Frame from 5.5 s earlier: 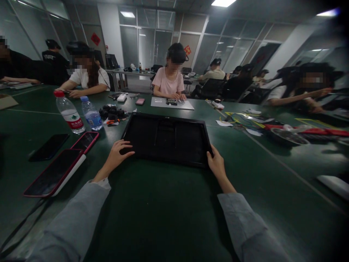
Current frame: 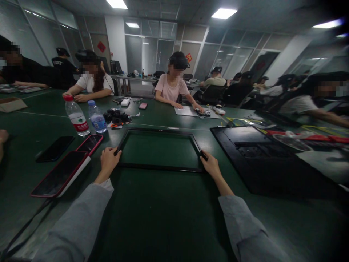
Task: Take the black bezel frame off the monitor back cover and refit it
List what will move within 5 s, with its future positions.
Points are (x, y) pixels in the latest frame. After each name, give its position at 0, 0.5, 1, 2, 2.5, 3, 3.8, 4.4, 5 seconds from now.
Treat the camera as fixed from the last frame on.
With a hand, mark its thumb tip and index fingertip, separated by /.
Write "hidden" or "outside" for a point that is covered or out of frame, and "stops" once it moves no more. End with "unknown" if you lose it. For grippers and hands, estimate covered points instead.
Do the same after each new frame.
black bezel frame: (160, 148) (161, 150) (161, 150) (163, 149) (166, 140) (172, 130) (170, 140) (166, 143) (165, 144)
black monitor back cover: (263, 155) (263, 155) (263, 155) (263, 155) hidden hidden (166, 143) stops
left hand: (120, 152)/(118, 149) (120, 151)/(118, 148) (120, 152)/(119, 149) (137, 166)/(135, 160) (136, 157)/(132, 156) (136, 154)/(131, 153) (139, 159)/(134, 156) (138, 164)/(134, 161) (125, 148)/(123, 145)
right hand: (201, 157)/(201, 150) (201, 157)/(201, 151) (203, 159)/(202, 150) (214, 156)/(214, 150) unknown

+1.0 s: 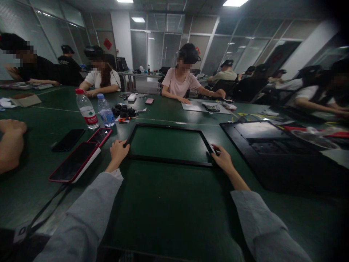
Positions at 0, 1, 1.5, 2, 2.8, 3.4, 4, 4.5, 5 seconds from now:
black bezel frame: (169, 143) (171, 142) (174, 133) (181, 122) (179, 133) (174, 136) stops
black monitor back cover: (273, 151) (273, 151) hidden hidden (174, 136) stops
left hand: (128, 144)/(127, 141) (145, 158)/(143, 152) (144, 149)/(140, 148) (144, 146)/(139, 145) (147, 151)/(142, 148) (146, 156)/(142, 153) (133, 140)/(131, 138) (143, 140)/(139, 131) (137, 139)/(133, 131)
right hand: (212, 154)/(212, 145) (225, 151)/(225, 145) unknown

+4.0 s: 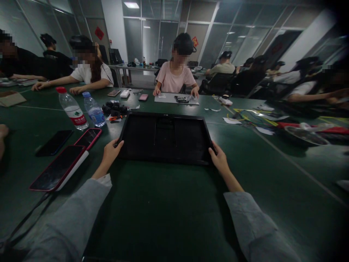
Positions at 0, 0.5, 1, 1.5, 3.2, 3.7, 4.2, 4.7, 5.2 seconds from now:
black bezel frame: (165, 137) (165, 137) (165, 137) (164, 138) hidden (299, 138) (214, 140) (163, 142) (162, 144)
black monitor back cover: (165, 138) (165, 137) (165, 137) (164, 138) hidden (281, 158) stops
left hand: (123, 141)/(121, 139) (133, 142)/(128, 132) (127, 140)/(122, 132) (123, 140)/(121, 137) (119, 140)/(116, 141) (119, 142)/(117, 142) (117, 138)/(118, 138) (117, 142)/(116, 138) (120, 147)/(120, 144)
right hand: (209, 148)/(209, 141) (198, 146)/(203, 135) (206, 146)/(212, 137) (209, 151)/(211, 144) unknown

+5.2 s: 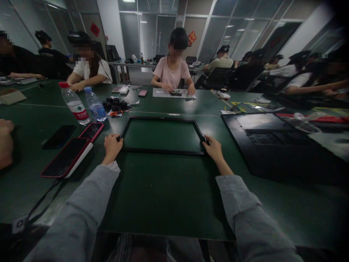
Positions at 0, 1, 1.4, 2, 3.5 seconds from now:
black bezel frame: (162, 135) (164, 131) (171, 114) (173, 108) (170, 130)
black monitor back cover: (273, 142) hidden hidden hidden (170, 130)
left hand: (122, 139)/(122, 136) (136, 144)/(132, 142) (134, 137)/(130, 136) (132, 136)/(127, 134) (133, 137)/(131, 134)

